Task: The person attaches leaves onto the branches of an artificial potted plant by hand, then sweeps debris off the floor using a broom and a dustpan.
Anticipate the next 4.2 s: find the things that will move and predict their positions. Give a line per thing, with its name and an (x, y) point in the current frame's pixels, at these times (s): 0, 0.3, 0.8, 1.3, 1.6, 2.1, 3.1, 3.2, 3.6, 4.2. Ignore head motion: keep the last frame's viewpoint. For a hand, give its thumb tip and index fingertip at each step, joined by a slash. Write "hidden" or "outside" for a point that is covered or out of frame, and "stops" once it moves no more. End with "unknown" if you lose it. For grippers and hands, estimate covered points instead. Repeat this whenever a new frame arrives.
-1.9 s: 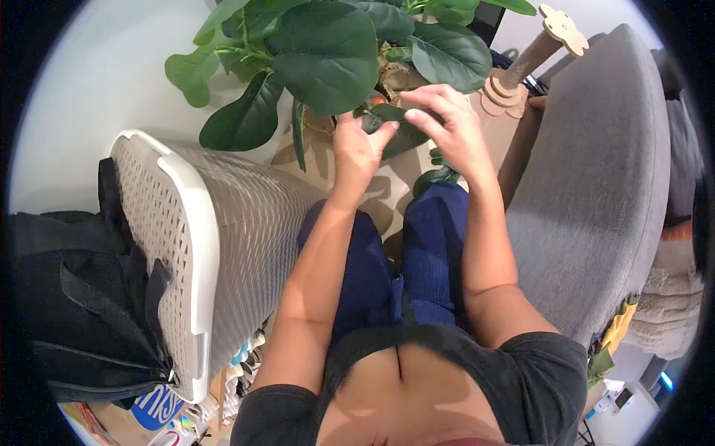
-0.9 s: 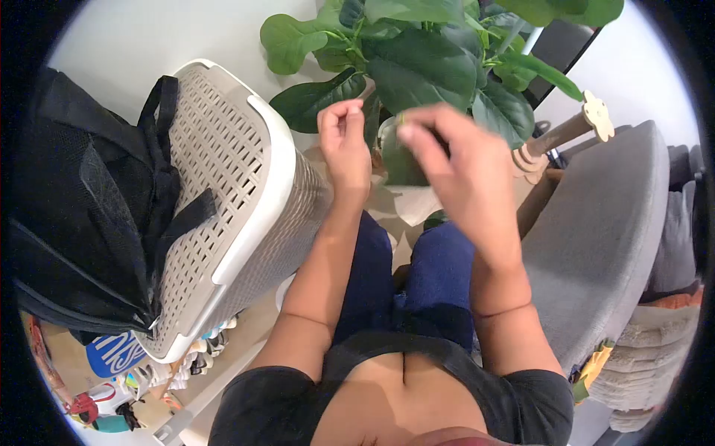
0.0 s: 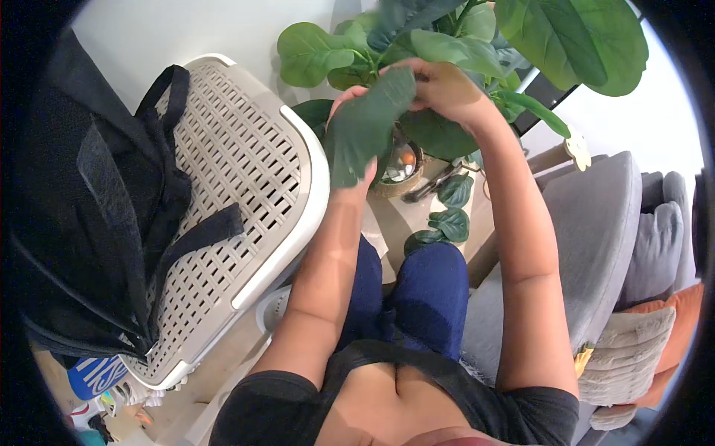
dark green artificial leaf: (366, 125) (356, 64) (342, 54) (337, 34) (345, 27) (360, 26) (353, 89) (349, 94) (337, 97) (337, 97)
left hand: (361, 98)/(362, 94) (365, 80)/(370, 82) (366, 89)/(358, 79) (376, 65)/(366, 63) (378, 64)/(370, 62) (381, 63)/(371, 64) (373, 62)/(365, 54) (377, 63)/(368, 54) (359, 87)/(347, 78) (455, 171)/(459, 163)
right hand: (398, 81)/(387, 77) (393, 91)/(395, 72) (381, 57)/(388, 42) (371, 52)/(382, 46) (378, 51)/(396, 47) (376, 49)/(393, 48) (393, 63)/(380, 48) (392, 62)/(380, 49) (456, 77)/(447, 69) (506, 198)/(506, 190)

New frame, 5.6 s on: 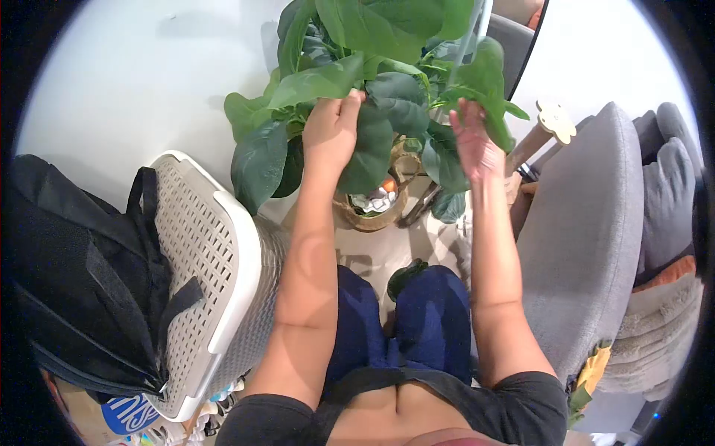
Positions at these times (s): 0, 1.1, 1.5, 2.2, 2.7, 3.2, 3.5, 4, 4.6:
dark green artificial leaf: (483, 89) (396, 62) (396, 63) (397, 68) hidden hidden hidden hidden hidden
left hand: (354, 96)/(355, 91) (358, 96)/(352, 94) (358, 95)/(353, 95) (363, 95)/(355, 93) (359, 95)/(356, 95) (358, 92)/(353, 80) (352, 85)/(352, 78) (337, 91)/(335, 94) (423, 233)/(433, 227)
right hand: (478, 111)/(480, 93) (385, 77)/(389, 63) (384, 79)/(386, 65) (380, 81)/(384, 67) (427, 87)/(434, 43) (408, 97)/(383, 94) (423, 99)/(388, 84) (476, 165)/(476, 163) (434, 268)/(422, 254)

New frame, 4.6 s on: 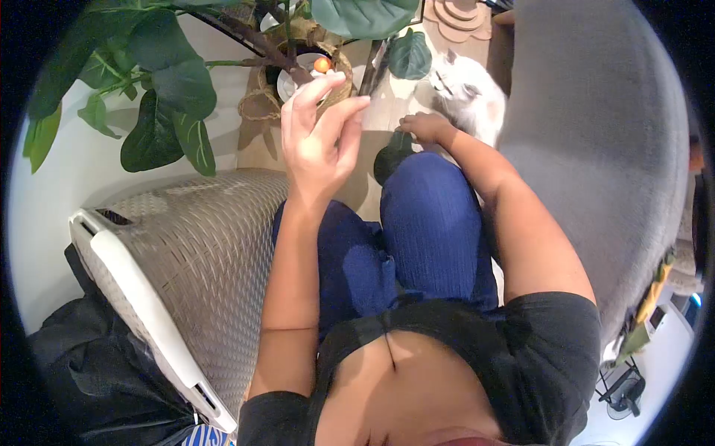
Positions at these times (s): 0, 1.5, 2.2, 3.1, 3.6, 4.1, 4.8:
dark green artificial leaf: (392, 156) (115, 261) (66, 138) (71, 129) (101, 150) (93, 137) (93, 162)
left hand: (354, 116)/(362, 101) (117, 218)/(124, 165) (130, 83)/(130, 86) (124, 85)/(127, 86) (115, 90)/(115, 95) (116, 71)/(124, 66) (149, 94)/(141, 94)
right hand: (419, 139)/(398, 128) (84, 150)/(72, 152) (100, 114)/(100, 95) (104, 89)/(94, 79) (98, 96)/(95, 94) (99, 86)/(99, 83) (144, 79)/(123, 71)

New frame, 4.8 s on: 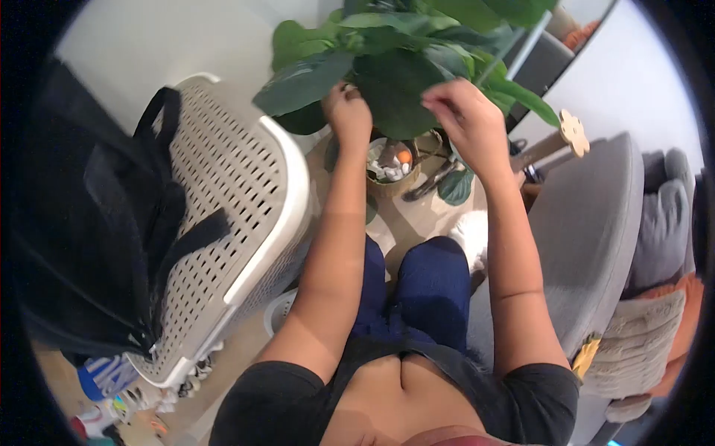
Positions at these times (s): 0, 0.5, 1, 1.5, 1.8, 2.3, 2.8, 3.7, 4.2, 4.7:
dark green artificial leaf: (456, 186) (456, 186) (463, 185) (449, 194) (463, 185) (514, 147) (542, 69) (515, 74) (557, 129) (576, 129)
left hand: (352, 86)/(341, 78) (454, 193)/(464, 183) (423, 206)/(425, 199) (434, 188)/(415, 185) (447, 201)/(452, 186) (486, 169)/(492, 146) (507, 134)/(514, 89) (446, 85)/(435, 64) (540, 123)/(552, 121) (536, 98)/(543, 85)
right hand: (432, 109)/(431, 94) (482, 184)/(477, 188) (435, 202)/(437, 191) (479, 202)/(472, 197) (494, 196)/(487, 189) (472, 168)/(474, 157) (507, 92)/(507, 80) (481, 46)/(471, 36) (509, 104)/(510, 84) (518, 92)/(517, 81)

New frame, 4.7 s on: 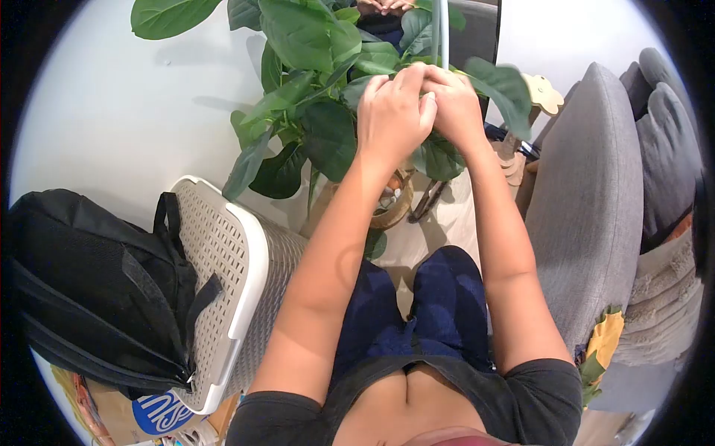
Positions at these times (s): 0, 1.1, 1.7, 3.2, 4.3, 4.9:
dark green artificial leaf: (503, 94) (476, 175) (453, 198) (388, 17) hidden hidden
left hand: (429, 92)/(427, 75) (413, 234)/(415, 229) (465, 230)/(439, 195) (311, 130)/(320, 109) (313, 143)/(321, 118) (311, 145)/(320, 121)
right hand: (419, 93)/(415, 82) (482, 199)/(480, 188) (450, 203)/(445, 205) (336, 49)/(340, 54) (320, 55)/(328, 41) (325, 39)/(327, 38)

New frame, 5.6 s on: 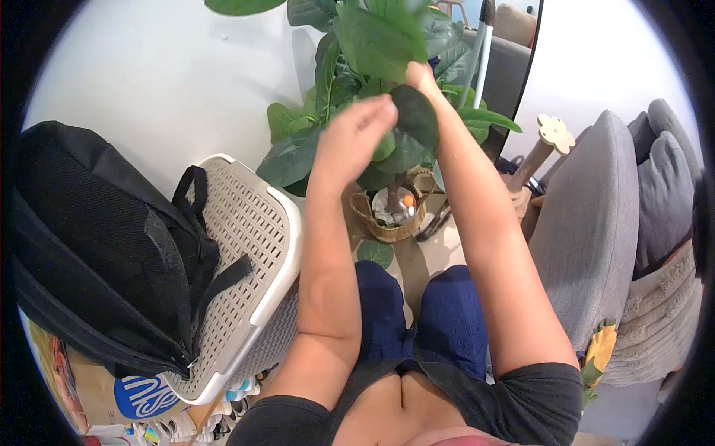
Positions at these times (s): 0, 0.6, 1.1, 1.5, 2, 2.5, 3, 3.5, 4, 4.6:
left hand: (385, 109)/(386, 108) (351, 73)/(351, 65) (360, 67)/(359, 65) (360, 69)/(358, 69) (354, 64)/(352, 67) (359, 69)/(351, 68) (342, 20)/(355, 1) outside/(330, 5) (325, 15)/(322, 6) (283, 88)/(255, 83)
right hand: (377, 75)/(385, 66) (383, 64)/(390, 71) (389, 57)/(385, 56) (382, 68)/(378, 68) (371, 77)/(372, 76) (390, 84)/(401, 65) (397, 20)/outside (414, 10)/outside (426, 28)/(414, 20) (481, 104)/(470, 122)

